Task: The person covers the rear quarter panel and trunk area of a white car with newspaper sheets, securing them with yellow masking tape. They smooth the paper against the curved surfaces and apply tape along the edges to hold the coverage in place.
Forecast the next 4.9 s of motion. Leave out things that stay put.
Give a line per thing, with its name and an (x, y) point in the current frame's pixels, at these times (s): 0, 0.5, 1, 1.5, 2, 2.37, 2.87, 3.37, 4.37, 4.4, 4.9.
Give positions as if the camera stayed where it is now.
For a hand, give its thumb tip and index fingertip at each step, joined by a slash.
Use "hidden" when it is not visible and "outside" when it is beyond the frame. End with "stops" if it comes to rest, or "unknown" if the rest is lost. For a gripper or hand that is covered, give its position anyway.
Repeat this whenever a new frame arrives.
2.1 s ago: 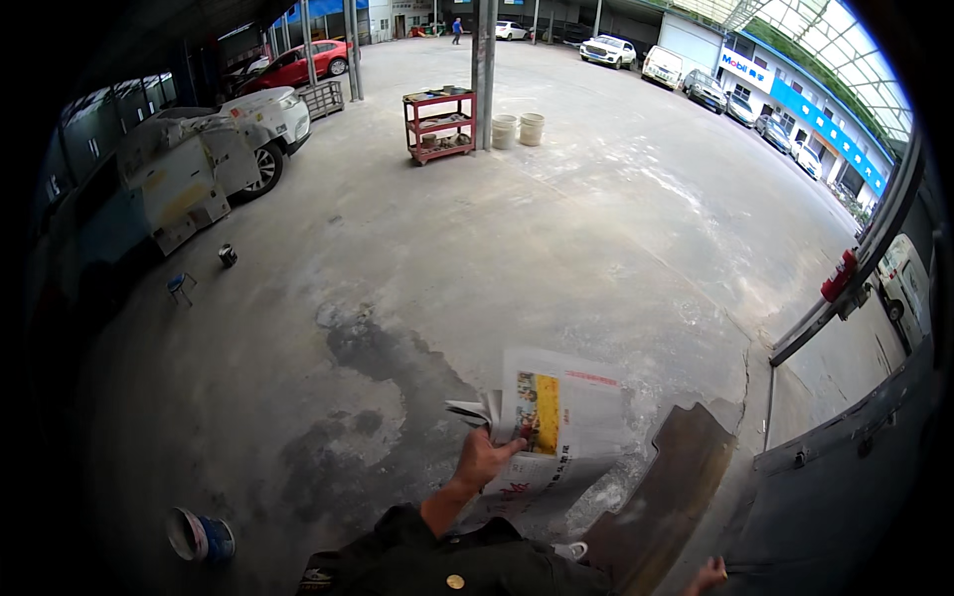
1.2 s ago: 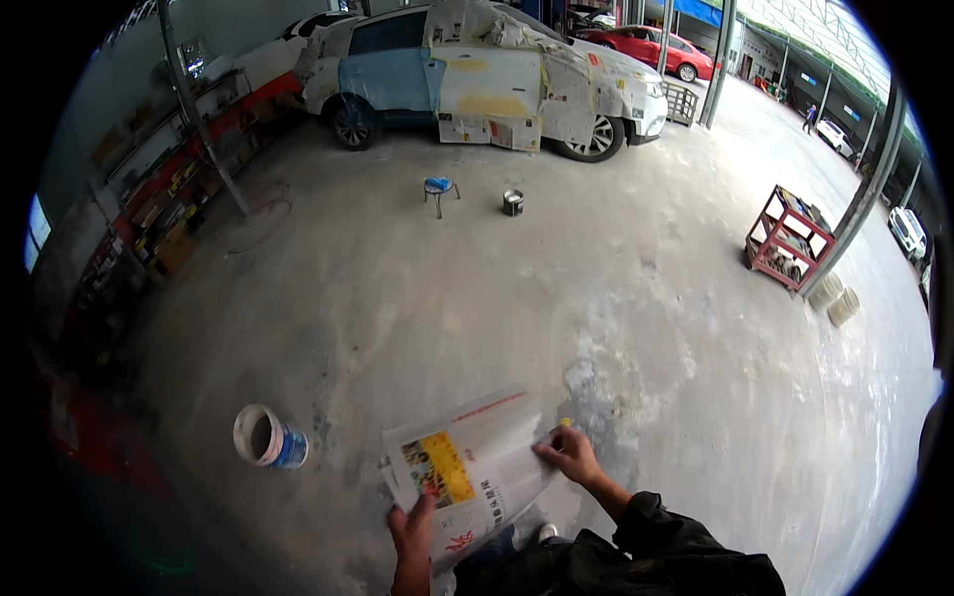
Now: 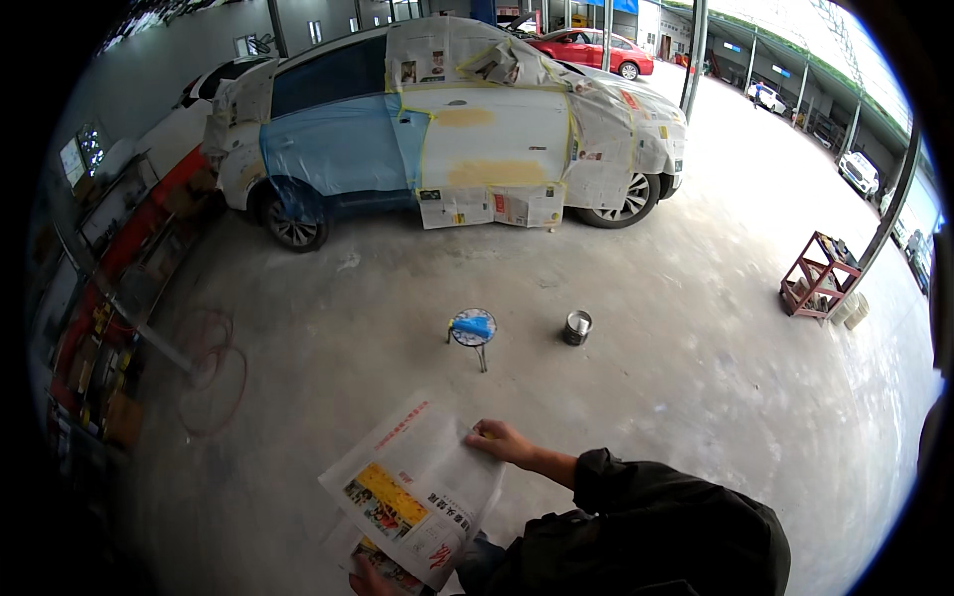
stack of folded newspapers: (370, 551) (258, 376) (201, 298) (186, 269) (178, 244) (170, 248) (166, 229) (190, 191) (239, 143) stops
single newspaper sheet: (417, 484) (327, 351) (266, 255) (251, 247) (231, 237) (211, 222) (201, 216) (206, 201) (209, 187) stops
left hand: (364, 554)/(373, 554) (239, 372)/(245, 378) (179, 295)/(179, 305) (173, 270)/(173, 274) (170, 246)/(171, 249) (162, 247)/(161, 251) (162, 228)/(161, 231) (188, 192)/(189, 194) (230, 174)/(232, 177) (226, 178)/(228, 181) (202, 184)/(203, 186)
right hand: (465, 439)/(471, 440) (364, 329)/(369, 337) (283, 247)/(287, 255) (262, 228)/(270, 233) (238, 218)/(248, 223) (218, 209)/(220, 212) (206, 206)/(208, 208) (207, 195)/(211, 196) (201, 188)/(202, 190) stops

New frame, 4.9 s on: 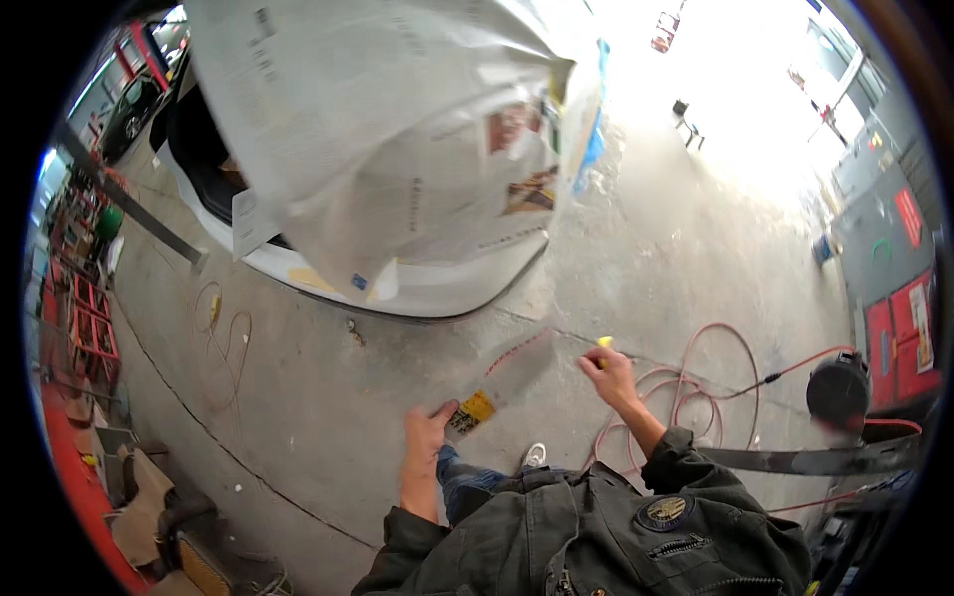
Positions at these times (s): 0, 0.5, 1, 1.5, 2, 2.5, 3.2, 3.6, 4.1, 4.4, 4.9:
single newspaper sheet: (496, 384) (519, 418) (526, 375) (513, 455) (547, 415) (521, 451) (575, 364) (653, 305) (679, 219) (668, 215) (623, 257)
yellow masking tape roll: (605, 344) (612, 357) (620, 374) (631, 397) (740, 413) (818, 321) (744, 250) (709, 208) (670, 166) (681, 193) (630, 251)
left hand: (456, 402)/(452, 406) (522, 418)/(523, 434) (421, 373)/(422, 374) (522, 458)/(506, 432) (488, 422)/(481, 401) (317, 452)/(317, 433) (322, 408)/(308, 404) (454, 340)/(434, 352) (676, 219)/(656, 188) (672, 217)/(666, 215) (642, 265)/(640, 266)
right hand: (578, 359)/(584, 358) (561, 401)/(551, 422) (619, 363)/(619, 361) (578, 438)/(582, 428) (664, 453)/(678, 448) (784, 347)/(779, 349) (726, 267)/(724, 271) (699, 180)/(694, 188) (683, 199)/(680, 192) (692, 225)/(677, 210) (638, 268)/(627, 262)

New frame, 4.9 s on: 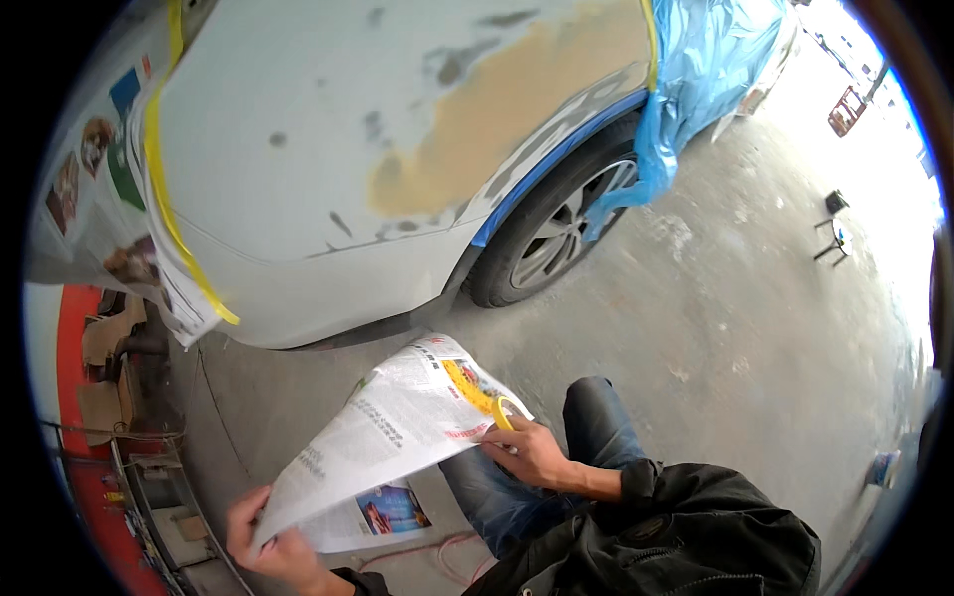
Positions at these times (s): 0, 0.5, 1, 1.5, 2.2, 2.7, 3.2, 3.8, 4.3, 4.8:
single newspaper sheet: (391, 440) (448, 427) (505, 398) (473, 414) (475, 316) (473, 285) (511, 248) (551, 210) (503, 211) (453, 271)
yellow masking tape roll: (511, 419) (498, 377) (613, 317) (608, 278) (433, 123) (573, 211) (572, 301) outside outside (354, 299)
left hand: (278, 496)/(266, 494) (464, 462)/(420, 453) (479, 442)/(471, 442) (369, 456)/(366, 454) (419, 277)/(374, 273) (412, 237)/(359, 227) (405, 206)/(365, 208) (379, 273)/(337, 263) (399, 253)/(390, 227) (369, 311)/(340, 300)
right hand: (487, 459)/(483, 434) (493, 423)/(484, 425) (586, 369)/(589, 341) (608, 310)/(602, 300) (456, 198)/(454, 179) (568, 270)/(539, 208) (565, 348)/(564, 331) outside outside (346, 273)/(309, 263)

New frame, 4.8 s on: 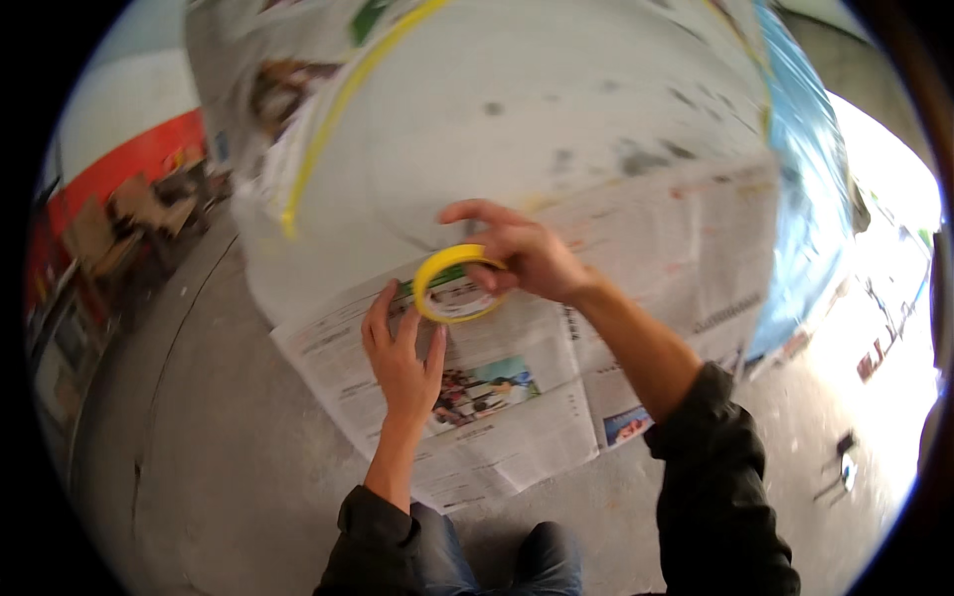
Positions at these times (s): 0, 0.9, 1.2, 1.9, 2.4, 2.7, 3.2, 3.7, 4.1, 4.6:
single newspaper sheet: (544, 335) (536, 363) (536, 366) (506, 388) (513, 404) (516, 406) (529, 388) (508, 383) (489, 387) (481, 378)
yellow masking tape roll: (461, 283) (450, 309) (440, 313) (428, 341) (447, 337) (457, 339) (464, 313) (478, 308) (501, 288) (491, 270)
left hand: (435, 326)/(417, 294) (473, 342)/(417, 285) (458, 349)/(430, 318) (439, 372)/(421, 365) (471, 383)/(453, 387) (466, 376)/(436, 351) (473, 342)/(432, 321) (402, 313)/(409, 312) (307, 312)/(312, 311) (295, 299)/(299, 303)
right hand: (483, 246)/(442, 222) (489, 336)/(469, 336) (482, 338)/(466, 335) (478, 354)/(461, 352) (505, 360)/(490, 358) (510, 358)/(492, 356) (512, 348)/(487, 333) (508, 284)/(475, 258) (537, 234)/(523, 247) (531, 220)/(516, 230)

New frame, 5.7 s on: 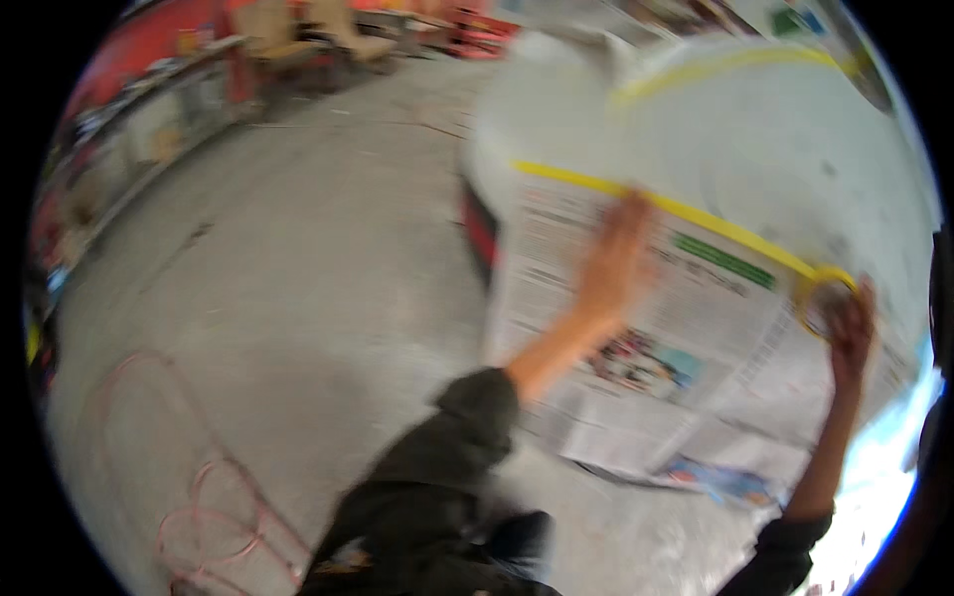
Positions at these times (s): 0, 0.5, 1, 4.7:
single newspaper sheet: (678, 335) (724, 360) (819, 351) (642, 484)
yellow masking tape roll: (829, 304) (877, 339) hidden (852, 518)
left hand: (654, 271)/(642, 202) (818, 420)/(856, 373) (863, 376)/(892, 344) (631, 470)/(655, 456)
right hand: (862, 296)/(859, 274) (879, 328)/(875, 321) unknown

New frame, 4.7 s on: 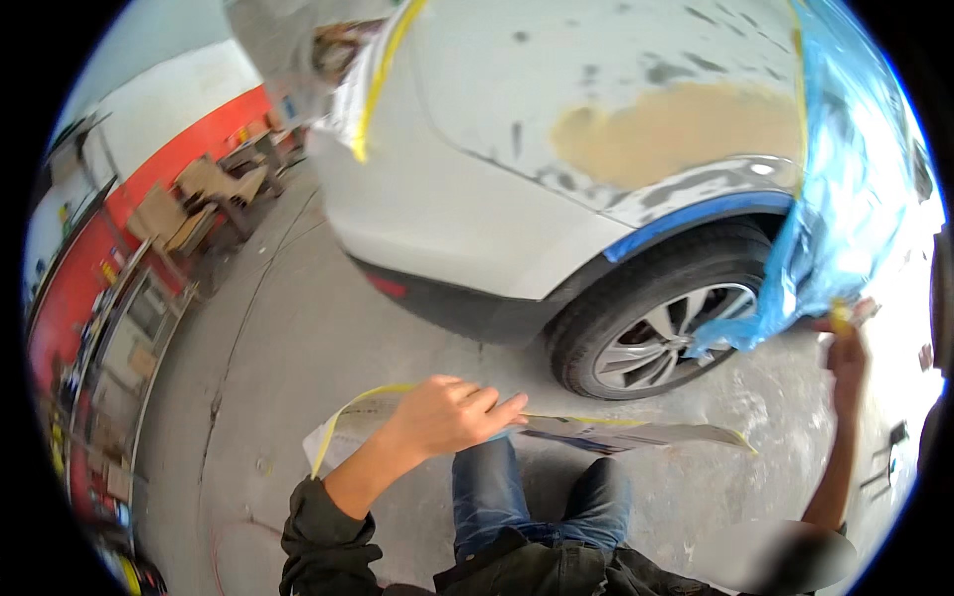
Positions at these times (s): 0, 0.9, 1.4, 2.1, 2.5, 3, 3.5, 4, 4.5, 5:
single newspaper sheet: (529, 429) (541, 358) (652, 318) (622, 309) (552, 324) (443, 268) (384, 248) (355, 248) (345, 236) (344, 236)
yellow masking tape roll: (842, 316) (732, 319) (820, 245) (811, 269) (787, 332) (677, 347) (611, 345) (591, 341) (555, 350) (557, 366)
left hand: (513, 423)/(521, 403) (450, 303)/(412, 292) (523, 264)/(498, 266) (547, 234)/(517, 232) (420, 244)/(392, 228) (361, 115)/(331, 107) (315, 79)/(291, 75) (345, 55)/(342, 49) (342, 72)/(348, 58) (384, 100)/(368, 69)
right hand: (794, 394)/(809, 350) (692, 350)/(702, 348) (783, 257)/(790, 260) (783, 280)/(789, 282) (758, 350)/(764, 352) (646, 365)/(652, 364) (580, 360)/(586, 360) (558, 348)/(565, 352) (522, 356)/(530, 361) (528, 378)/(536, 380)

